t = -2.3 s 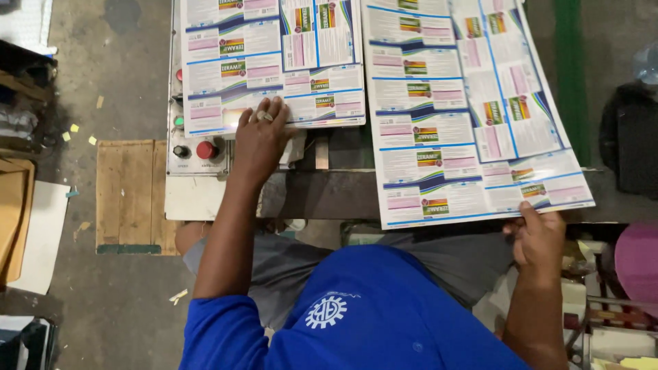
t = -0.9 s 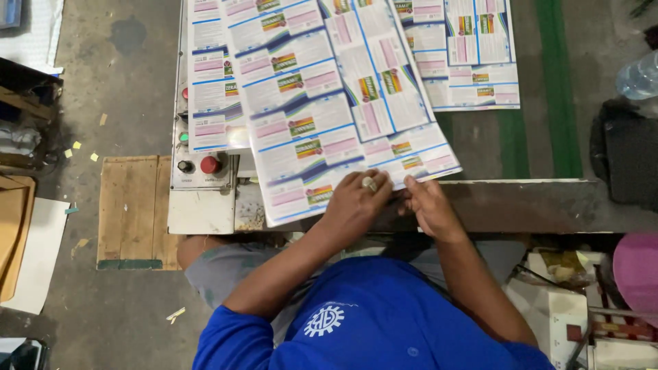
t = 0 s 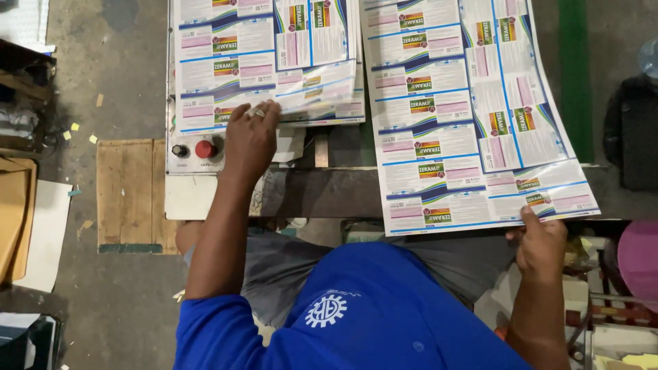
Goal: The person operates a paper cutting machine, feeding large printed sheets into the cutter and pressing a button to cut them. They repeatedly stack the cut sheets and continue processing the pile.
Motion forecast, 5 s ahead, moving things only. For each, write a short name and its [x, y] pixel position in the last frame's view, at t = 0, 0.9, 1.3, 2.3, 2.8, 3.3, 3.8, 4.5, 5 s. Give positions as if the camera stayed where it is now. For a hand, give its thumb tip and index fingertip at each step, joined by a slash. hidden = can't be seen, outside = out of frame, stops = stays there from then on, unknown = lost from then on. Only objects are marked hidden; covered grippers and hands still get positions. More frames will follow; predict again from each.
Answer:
printed label sheet: [468, 98] [456, 30] [456, 30] hidden hidden hidden hidden hidden hidden
printed label sheet: [267, 36] [269, 38] [328, 80] [468, 97] [451, 65] [448, 27] [448, 27] [448, 27] hidden
printed label sheet: hidden hidden [201, 52] [268, 42] [263, 42] [273, 47] [309, 71] [414, 84] [476, 88]
printed label sheet: hidden hidden hidden hidden hidden hidden [196, 64] [196, 64] [265, 54]
left hand: [273, 119]/[277, 106] [274, 130]/[276, 118] [377, 190]/[380, 174] [277, 126]/[277, 111] [280, 136]/[277, 127] [287, 135]/[291, 124] [355, 177]/[357, 164] [316, 142]/[293, 103] [289, 145]/[284, 119]
right hand: [524, 208]/[525, 200] [486, 170]/[489, 156] [411, 175]/[402, 166] [532, 211]/[531, 205] [502, 163]/[497, 159] [476, 175]/[480, 159] [415, 176]/[409, 158] [500, 181]/[496, 174] [538, 202]/[536, 195]

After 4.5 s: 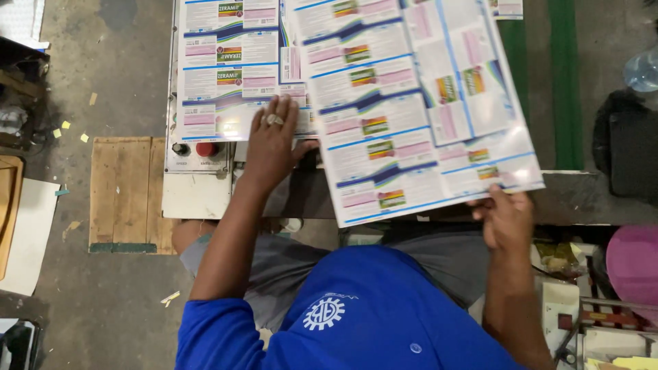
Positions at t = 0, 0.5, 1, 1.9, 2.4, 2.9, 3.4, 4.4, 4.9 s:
printed label sheet: [411, 87] [470, 94] [448, 48] [466, 9] hidden hidden hidden hidden hidden
printed label sheet: [257, 46] [268, 52] [266, 45] [344, 77] [469, 91] [450, 78] [455, 26] [455, 26] hidden
printed label sheet: hidden hidden hidden [211, 59] [211, 59] [261, 49] [261, 41] [340, 71] [449, 76]
left hand: [314, 142]/[292, 102] [287, 144]/[283, 117] [280, 136]/[281, 125] [364, 176]/[360, 156] [296, 143]/[286, 113] [287, 136]/[282, 135] [267, 124]/[268, 112] [380, 192]/[386, 174] [312, 148]/[293, 107]
right hand: [493, 184]/[489, 178] [529, 206]/[526, 199] [503, 127]/[498, 123] [435, 163]/[433, 153] [535, 201]/[534, 196] [507, 174]/[505, 166] [490, 163]/[499, 151] [410, 174]/[404, 164] [525, 185]/[519, 180]

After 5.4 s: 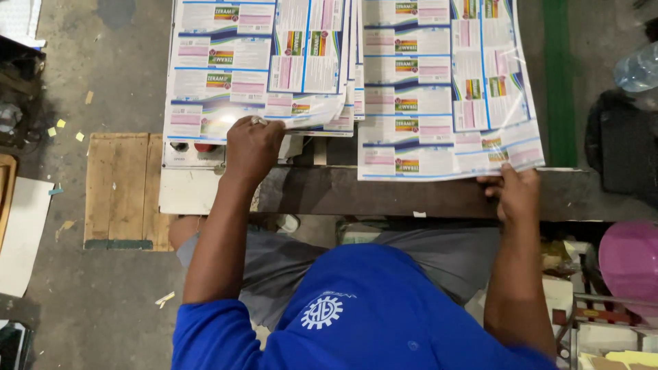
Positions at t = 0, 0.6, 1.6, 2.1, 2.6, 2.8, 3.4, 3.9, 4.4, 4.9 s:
printed label sheet: [447, 67] [440, 12] [440, 12] hidden hidden hidden hidden hidden hidden hidden
printed label sheet: [260, 43] [259, 34] [394, 82] [460, 78] [452, 27] outside outside hidden hidden hidden
printed label sheet: hidden hidden [245, 17] [258, 32] [261, 28] [262, 28] [329, 69] [457, 88] [465, 91] outside
printed label sheet: hidden hidden hidden hidden hidden hidden [194, 33] [194, 33] [258, 24] outside
left hand: [282, 129]/[279, 132] [269, 125]/[274, 115] [307, 147]/[301, 124] [278, 127]/[279, 113] [274, 130]/[279, 122] [269, 130]/[273, 117] [376, 191]/[375, 167] [305, 137]/[277, 90] [276, 109]/[271, 108] [253, 97]/[254, 89]
right hand: [504, 163]/[500, 156] [478, 145]/[479, 133] [485, 171]/[480, 166] [522, 195]/[518, 189] [502, 111]/[499, 107] [493, 131]/[505, 120] [408, 161]/[405, 152] [516, 189]/[514, 183] [519, 166]/[518, 162] [502, 112]/[509, 94]

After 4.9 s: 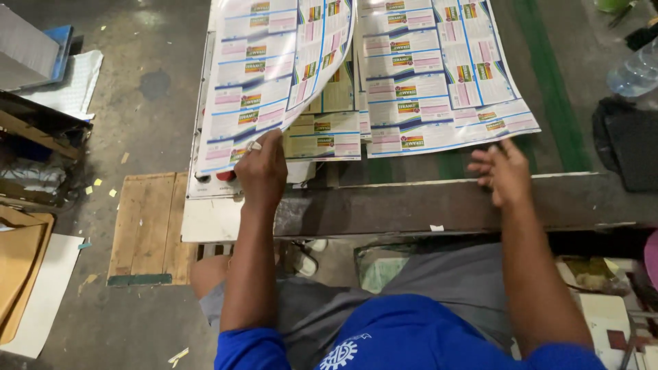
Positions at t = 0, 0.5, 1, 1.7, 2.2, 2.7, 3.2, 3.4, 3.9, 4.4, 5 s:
printed label sheet: [278, 67] [347, 96] [435, 95] [439, 100] [430, 71] [402, 28] [402, 28] [402, 28] hidden hidden hidden
printed label sheet: [324, 128] [324, 128] [324, 128] [283, 77] [279, 79] [283, 70] [347, 86] [361, 88] [460, 96] [454, 85] [429, 35]
printed label sheet: hidden hidden hidden hidden hidden hidden [239, 80] [239, 80] [283, 75] [283, 76] [295, 72]
left hand: [278, 140]/[280, 134] [390, 200]/[392, 182] [331, 172]/[312, 128] [309, 154]/[300, 149] [304, 154]/[302, 144] [308, 141]/[308, 129] [394, 198]/[398, 180] [396, 200]/[396, 178] [319, 163]/[313, 136] [309, 142]/[305, 143] [333, 157]/[332, 145]
right hand: [492, 149]/[495, 135] [405, 187]/[397, 183] [523, 195]/[520, 187] [522, 204]/[516, 199] [508, 139]/[504, 133] [474, 150]/[475, 138] [406, 189]/[400, 184] [433, 180]/[429, 173] [538, 197]/[535, 193] [516, 165]/[515, 160] [452, 168]/[451, 156]

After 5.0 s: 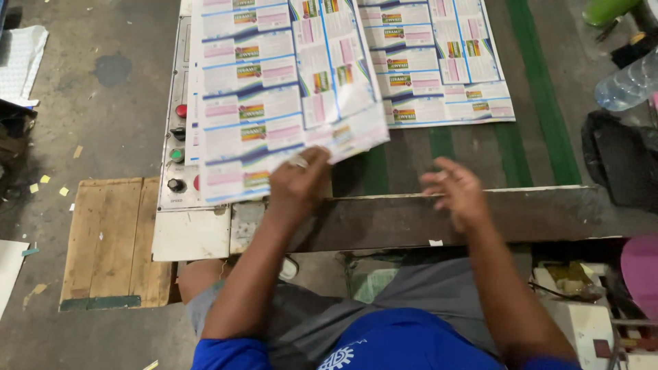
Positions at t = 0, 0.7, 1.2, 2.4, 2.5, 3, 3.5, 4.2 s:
printed label sheet: [290, 74] [419, 103] [461, 131] [439, 72] [439, 72] hidden hidden hidden
printed label sheet: hidden [266, 64] [281, 62] [337, 124] [361, 125] [443, 142] [456, 146] [430, 91]
left hand: [326, 164]/[325, 152] [317, 156]/[298, 126] [285, 147]/[290, 137] [351, 212]/[344, 200] [284, 188]/[277, 172] [185, 190]/[165, 196] [180, 192]/[166, 195] [306, 176]/[296, 156]
right hand: [441, 174]/[439, 161] [495, 198]/[491, 191] [523, 224]/[517, 217] [420, 199]/[415, 191] [441, 198]/[439, 192] [511, 233]/[512, 228] [518, 246]/[516, 238] [480, 169]/[471, 166]

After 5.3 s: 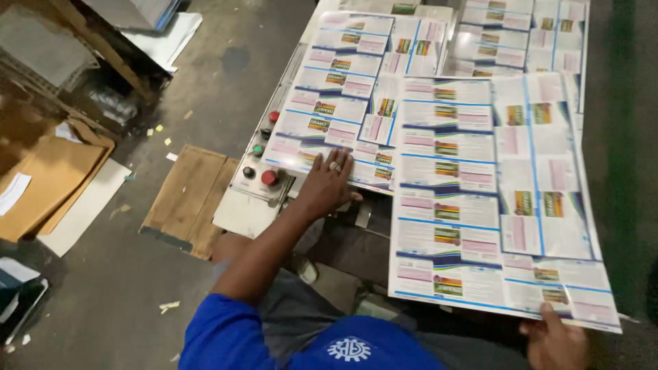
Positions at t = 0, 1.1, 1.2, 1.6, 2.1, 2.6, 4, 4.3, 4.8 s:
printed label sheet: [493, 190] [497, 138] [497, 138] [497, 138] [497, 138] [497, 138] hidden hidden hidden
printed label sheet: [355, 92] [368, 116] [366, 131] [428, 173] [518, 219] [502, 201] [502, 66] [502, 66] hidden
printed label sheet: hidden hidden hidden [311, 86] [311, 86] [360, 116] hidden [507, 237] [498, 186]
printed label sheet: hidden hidden hidden hidden hidden hidden [350, 107] [357, 111] [360, 123]
left hand: [358, 194]/[347, 151] [350, 213]/[358, 200] [365, 236]/[375, 219] [361, 177]/[350, 157] [346, 200]/[337, 161] [324, 197]/[326, 190] [342, 204]/[331, 172] [325, 184]/[328, 180] [333, 198]/[332, 196]
right hand: [542, 299]/[545, 284] [532, 249]/[536, 242] [491, 260]/[491, 246] [487, 265]/[492, 245] [559, 324]/[562, 317] [526, 301]/[528, 294] unknown

